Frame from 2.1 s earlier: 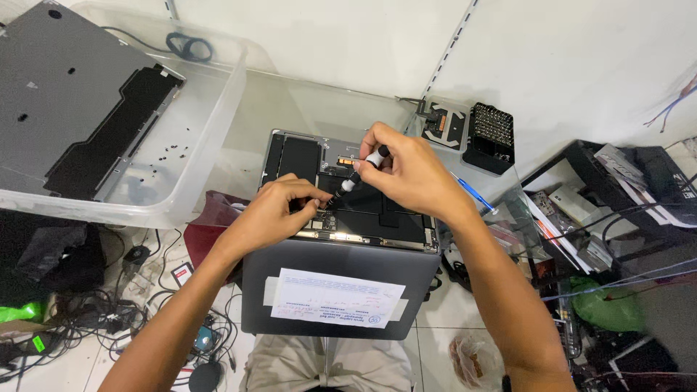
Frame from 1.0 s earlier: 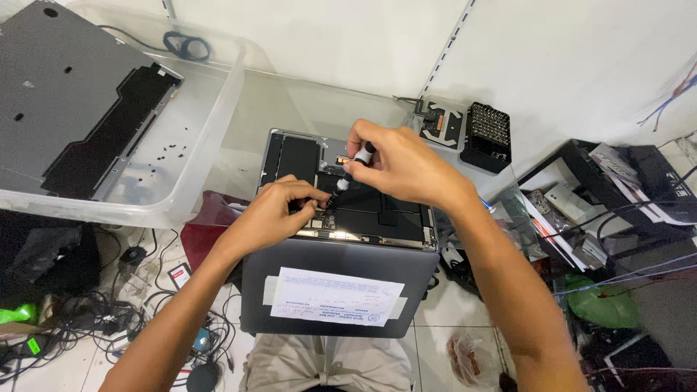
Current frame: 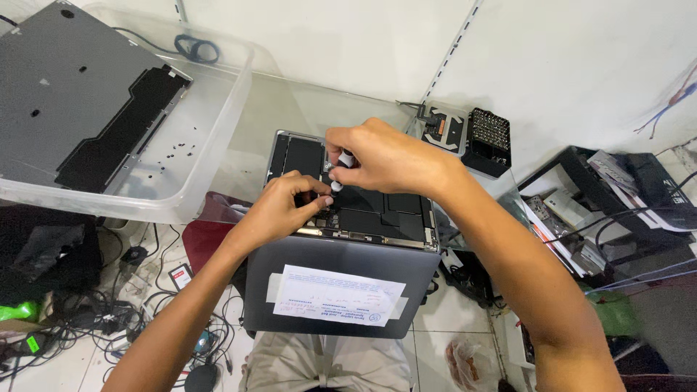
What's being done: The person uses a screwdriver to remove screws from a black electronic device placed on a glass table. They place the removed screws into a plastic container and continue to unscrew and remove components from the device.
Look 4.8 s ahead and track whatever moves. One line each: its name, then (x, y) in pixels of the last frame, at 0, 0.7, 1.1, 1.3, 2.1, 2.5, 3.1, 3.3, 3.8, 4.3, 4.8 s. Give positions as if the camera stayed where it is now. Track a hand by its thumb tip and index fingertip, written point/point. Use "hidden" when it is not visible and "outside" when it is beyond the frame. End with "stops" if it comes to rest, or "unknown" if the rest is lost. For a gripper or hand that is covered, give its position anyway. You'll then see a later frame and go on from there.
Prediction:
black and white precision screwdriver: (342, 171) (384, 136) (484, 114) (510, 124) (471, 195) (459, 194) stops
left hand: (327, 202)/(330, 194) (339, 174)/(344, 164) (410, 117)/(403, 126) (440, 119)/(433, 125) (384, 125)/(382, 126) (387, 129)/(386, 124) (476, 144)/(482, 147) (477, 154)/(480, 155) (477, 156)/(478, 158) (477, 151)/(480, 158) (446, 120)/(456, 130)
right hand: (339, 175)/(340, 167) (382, 138)/(387, 130) (501, 104)/(510, 106) (529, 121)/(535, 122) (477, 206)/(481, 196) (513, 165)/(505, 162) (497, 164)/(497, 165) (497, 169)/(497, 167) (501, 169)/(504, 164) (507, 166)/(502, 165) (491, 144)/(477, 142)

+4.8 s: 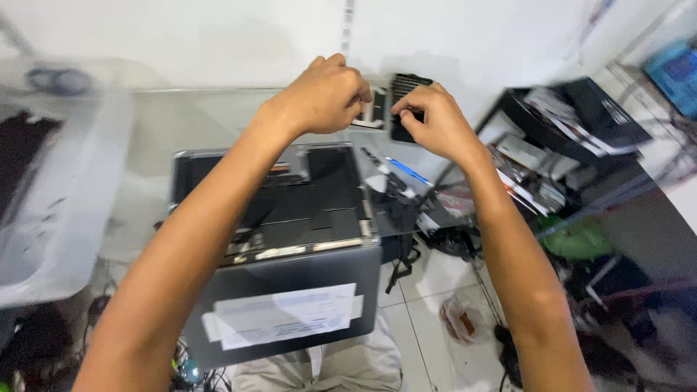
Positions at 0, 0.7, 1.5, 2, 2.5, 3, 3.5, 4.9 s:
black and white precision screwdriver: (388, 174) (388, 174) (388, 174) (388, 174) (388, 174) hidden hidden (337, 181)
left hand: (348, 101)/(365, 109) outside outside outside (39, 143)/(53, 138) (62, 142)/(58, 141) (203, 88)/(221, 66) (270, 166)/(272, 150)
right hand: (404, 115)/(390, 116) (42, 168)/(38, 176) (34, 202)/(32, 200) (173, 174)/(164, 161) (190, 164)/(188, 160) (243, 161)/(234, 156) (270, 148)/(252, 136) (331, 186)/(332, 177)

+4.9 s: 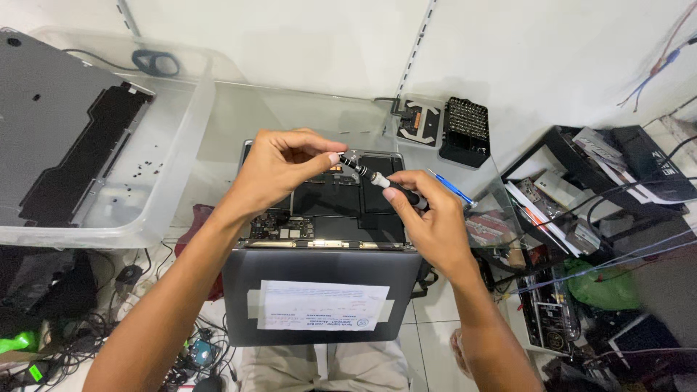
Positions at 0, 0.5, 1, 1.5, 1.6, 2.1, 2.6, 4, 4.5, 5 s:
black and white precision screwdriver: (389, 184) (396, 180) (401, 164) (391, 148) (389, 151) (344, 167) (325, 171) (318, 171) (310, 172) (312, 175)
left hand: (339, 160)/(343, 145) (333, 167)/(340, 154) (335, 172)/(347, 156) (326, 166)/(338, 153) (324, 172)/(335, 158) (304, 202)/(311, 196) (298, 208)/(303, 205) (297, 209)/(300, 207) (292, 210)/(296, 204) (289, 207)/(298, 201)
right hand: (389, 187)/(390, 178) (393, 184)/(393, 171) (401, 165)/(393, 152) (407, 136)/(411, 125) (406, 138)/(411, 129) (338, 155)/(346, 142) (314, 163)/(318, 151) (307, 168)/(309, 155) (303, 177)/(299, 160) (304, 179)/(298, 164)

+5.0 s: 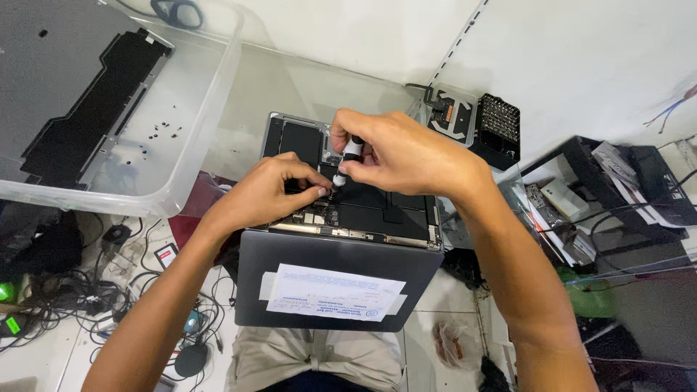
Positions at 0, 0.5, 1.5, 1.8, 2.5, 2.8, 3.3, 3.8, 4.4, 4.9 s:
black and white precision screwdriver: (347, 161) (346, 159) (339, 156) (335, 154) (334, 158) (341, 160) (418, 125) (465, 129) (436, 123) (425, 121)
left hand: (322, 193)/(331, 187) (323, 194)/(329, 187) (314, 193)/(319, 188) (311, 192)/(318, 185) (312, 197)/(319, 187) (315, 199)/(320, 190) (359, 155)/(361, 151) (451, 120)/(451, 121) (409, 113)/(415, 111) (396, 108)/(400, 104)
right hand: (350, 167)/(346, 150) (349, 165)/(347, 149) (339, 160)/(340, 144) (334, 161)/(334, 142) (336, 165)/(334, 147) (342, 169)/(341, 150) (415, 128)/(436, 111) (448, 131)/(445, 133) (418, 111)/(415, 125) (413, 113)/(406, 122)

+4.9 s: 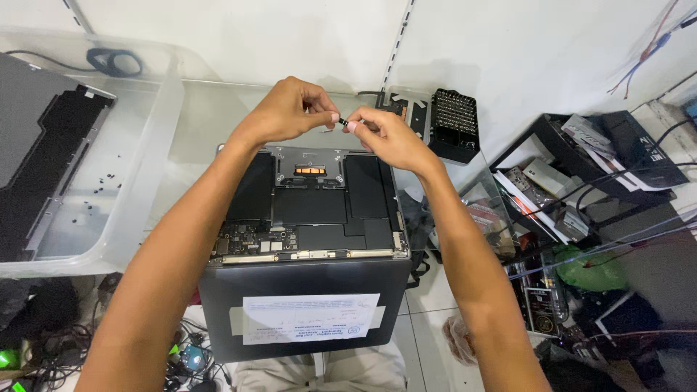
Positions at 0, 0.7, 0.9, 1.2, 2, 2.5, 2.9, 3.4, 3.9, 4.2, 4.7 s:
black and white precision screwdriver: (368, 130) (380, 144) (381, 145) (382, 149) (386, 163) stops
left hand: (336, 121)/(339, 117) (311, 128)/(310, 124) (318, 128)/(315, 128) (329, 131)/(324, 131) (253, 224)/(272, 211) (247, 234)/(269, 216) stops
right hand: (354, 123)/(350, 133) (365, 137)/(372, 138) (364, 140)/(371, 138) (350, 130)/(349, 125) (291, 224)/(283, 222) (285, 227)/(282, 228) (285, 225)/(283, 227) (286, 224)/(287, 224) (285, 226)/(284, 227) stops

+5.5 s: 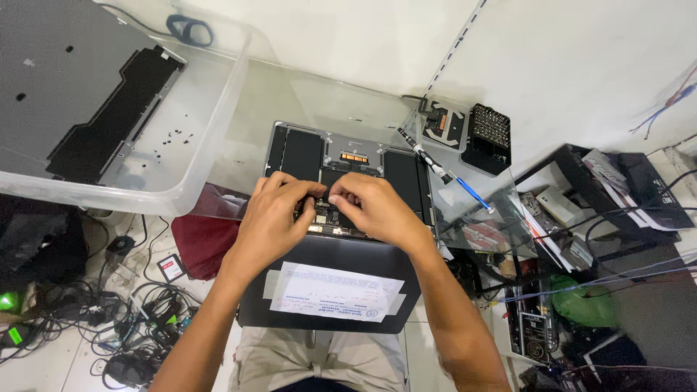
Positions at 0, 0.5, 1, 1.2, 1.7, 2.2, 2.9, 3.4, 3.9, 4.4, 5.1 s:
black and white precision screwdriver: (429, 159) (429, 159) (433, 158) (439, 183) (414, 252) (396, 254) (381, 176) (370, 169) (369, 170) (362, 166) (348, 165)
left hand: (310, 204)/(323, 191) (360, 179)/(362, 178) (402, 142)/(398, 143) (389, 154)/(392, 154) (369, 208)/(371, 215) (337, 220)/(338, 219) (318, 206)/(336, 201) (310, 214)/(332, 207) (312, 214)/(331, 207) (312, 214)/(328, 208) (313, 213)/(316, 220)
right hand: (336, 199)/(334, 200) (394, 163)/(378, 176) (436, 164)/(440, 162) (455, 194)/(444, 190) (426, 268)/(420, 255) (408, 271)/(410, 256) (379, 174)/(389, 164) (367, 169)/(374, 159) (369, 169)/(373, 160) (355, 165)/(364, 154) (348, 169)/(349, 157)

